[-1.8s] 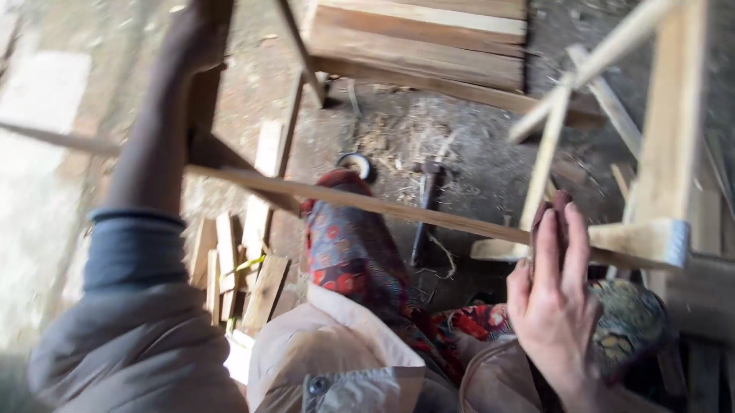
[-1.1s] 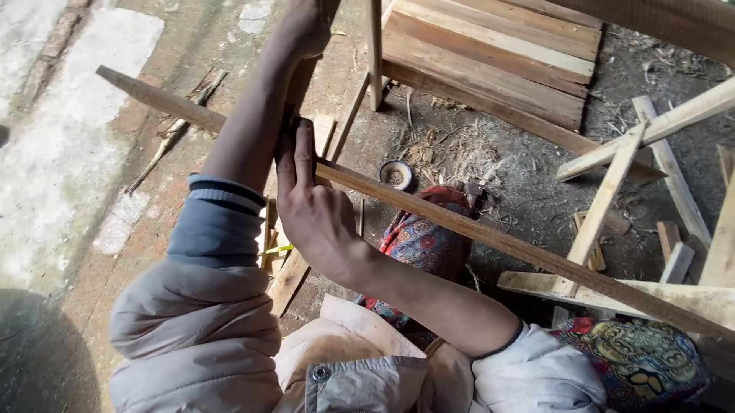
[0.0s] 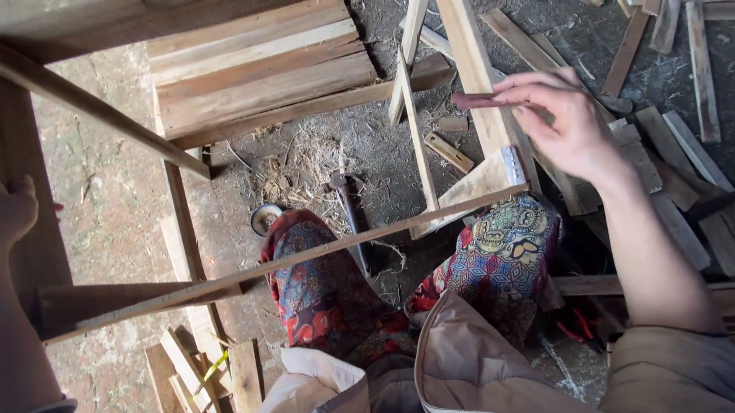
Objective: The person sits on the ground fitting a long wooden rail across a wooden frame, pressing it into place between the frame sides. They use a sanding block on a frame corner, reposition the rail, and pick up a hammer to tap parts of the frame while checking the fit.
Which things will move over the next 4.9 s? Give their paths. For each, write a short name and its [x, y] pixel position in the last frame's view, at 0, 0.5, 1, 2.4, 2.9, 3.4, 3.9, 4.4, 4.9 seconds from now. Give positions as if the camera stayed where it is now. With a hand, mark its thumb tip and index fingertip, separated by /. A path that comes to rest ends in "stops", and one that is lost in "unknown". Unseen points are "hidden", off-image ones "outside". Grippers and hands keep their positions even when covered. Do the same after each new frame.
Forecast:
reddish-brown sanding block: [473, 101] outside outside outside [108, 1] [38, 24] outside outside outside
wooden frame with legs and long rail: [276, 126] [267, 137] [269, 146] [269, 148] [277, 134] [263, 141] [284, 143] [265, 160] [269, 146]
left hand: [20, 177]/outside [30, 187]/outside [28, 186]/outside [45, 201]/outside [57, 198]/[11, 157] [57, 202]/[11, 159] [47, 203]/[7, 166] [38, 214]/outside [50, 206]/outside
right hand: [515, 117]/[497, 108] outside outside outside [129, 27]/[129, 10] [93, 58]/[45, 33] [172, 3]/outside outside outside

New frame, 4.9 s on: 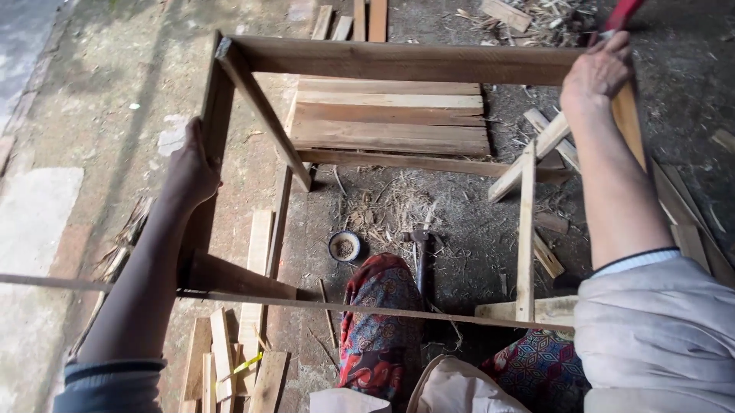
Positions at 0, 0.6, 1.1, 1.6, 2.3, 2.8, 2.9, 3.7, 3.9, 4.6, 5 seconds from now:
reddish-brown sanding block: [599, 39] [447, 12] [267, 17] [269, 21] [477, 23] [598, 35] [601, 43] [633, 113] [636, 144] [642, 231] [642, 262]
wooden frame with legs and long rail: [402, 178] [421, 177] [413, 171] [409, 172] [406, 180] [378, 191] [378, 183] [378, 166] [373, 163] [366, 149] [369, 146]
left hand: [215, 160]/[200, 117] [215, 151]/[204, 114] [223, 153]/[211, 111] [217, 152]/[208, 112] [215, 156]/[199, 114] [199, 162]/[187, 122] [197, 161]/[184, 120] [198, 146]/[186, 107] [197, 142]/[187, 103] [180, 128]/[172, 126] [180, 129]/[167, 116]
right hand: [600, 40]/[619, 40] [445, 24]/outside [282, 52]/[264, 25] [281, 54]/[267, 20] [470, 51]/[476, 18] [594, 64]/[597, 55] [619, 66]/[621, 55] [654, 146]/[631, 133] [658, 179]/[636, 166] [667, 270]/[647, 254] [674, 298]/[650, 280]

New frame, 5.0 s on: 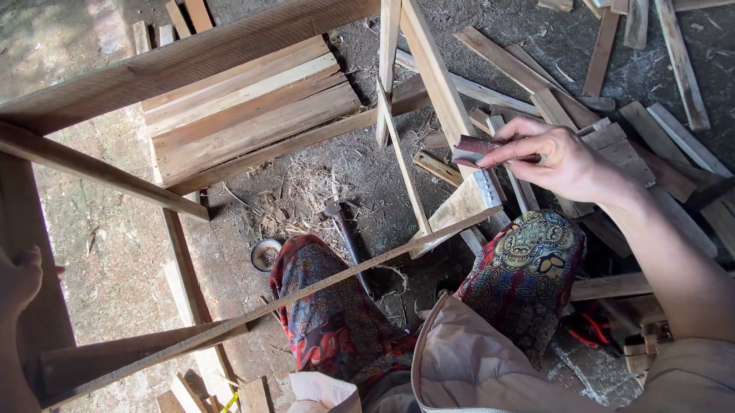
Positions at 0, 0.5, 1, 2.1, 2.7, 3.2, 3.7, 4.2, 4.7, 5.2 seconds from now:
reddish-brown sanding block: [474, 151] [426, 38] outside [432, 34] [462, 133] [454, 117] [410, 4] outside outside outside
wooden frame with legs and long rail: [247, 161] [251, 185] [261, 188] [247, 182] [245, 172] [243, 164] [252, 185] [263, 186] [255, 181] [261, 191]
left hand: [25, 249]/[3, 245] [33, 260]/outside [53, 260]/[7, 232] [32, 257]/outside unknown
right hand: [512, 168]/[483, 164] [460, 51]/[434, 49] outside [459, 59]/[431, 48] [497, 155]/[462, 146] [479, 131]/[456, 127] [437, 19]/[412, 13] outside outside outside

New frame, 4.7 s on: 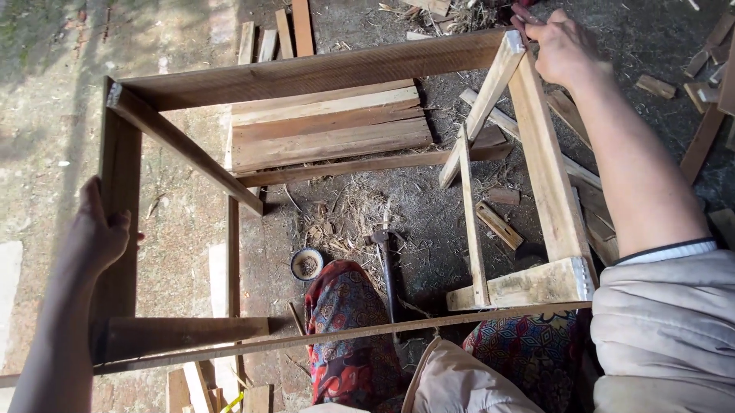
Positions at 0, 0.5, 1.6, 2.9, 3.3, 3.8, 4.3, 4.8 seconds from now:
reddish-brown sanding block: [523, 17] [502, 16] [128, 72] [405, 20] [501, 14] [471, 14] [333, 38] [209, 50]
wooden frame with legs and long rail: [333, 189] [340, 202] [325, 194] [336, 205] [321, 199] [337, 201] [350, 194] [336, 187]
left hand: [120, 217]/[96, 179] [127, 227]/[103, 187] [126, 220]/[110, 183] [114, 229]/[85, 191] [108, 229]/[83, 192] [114, 231]/[86, 192] [125, 219]/[100, 185] [119, 222]/[98, 182]
right hand: [550, 55]/[525, 33] [487, 45]/[500, 28] [169, 106]/[126, 83] [406, 45]/[416, 41] [488, 50]/[507, 36] [446, 58]/[456, 55] [320, 61]/[328, 59] [203, 69]/[214, 67]

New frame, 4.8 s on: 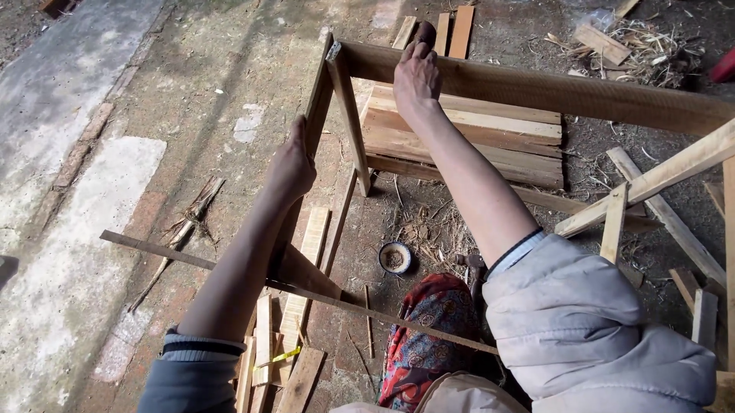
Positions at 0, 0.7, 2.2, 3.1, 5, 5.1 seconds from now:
reddish-brown sanding block: [424, 34] [463, 45] outside outside hidden outside
wooden frame with legs and long rail: [500, 201] [502, 208] [455, 196] [465, 198] [517, 217] [519, 218]
left hand: [300, 152]/[301, 112] [305, 152]/[302, 110] [300, 145]/[297, 107] [309, 147]/[306, 111] [318, 135]/[322, 107] [321, 140]/[326, 106]
right hand: [410, 50]/[417, 50] [465, 82]/[463, 48] outside outside unknown

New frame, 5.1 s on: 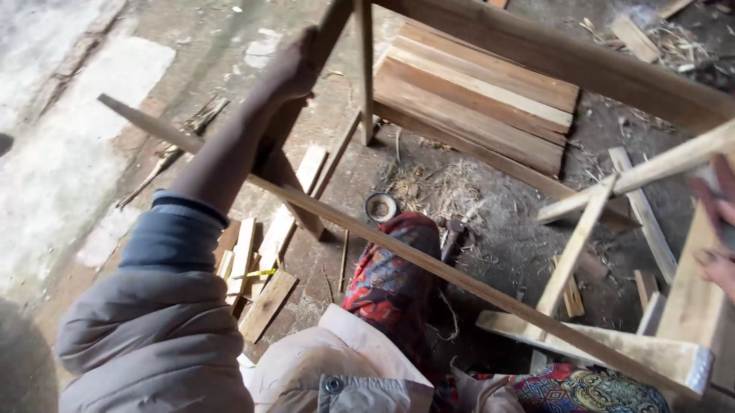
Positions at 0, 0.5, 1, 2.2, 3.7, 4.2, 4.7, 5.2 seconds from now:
reddish-brown sanding block: [714, 189] [295, 12] outside [287, 16] [295, 32] [255, 108] [237, 131] [121, 103]
wooden frame with legs and long rail: [500, 172] [481, 144] [451, 136] [484, 150] [474, 152] [480, 144] [471, 145] [473, 138]
left hand: [310, 64]/[319, 27] [301, 75]/[310, 60] [296, 75]/[308, 60] [317, 80]/[312, 73] [285, 22]/[289, 23] [247, 98]/[254, 100] [213, 118]/[224, 120] [114, 104]/[114, 116]
right hand: [689, 263]/[690, 191] [331, 41]/[291, 19] [346, 1]/outside [315, 55]/outside [569, 170]/[561, 140] [574, 183]/[567, 161] stops

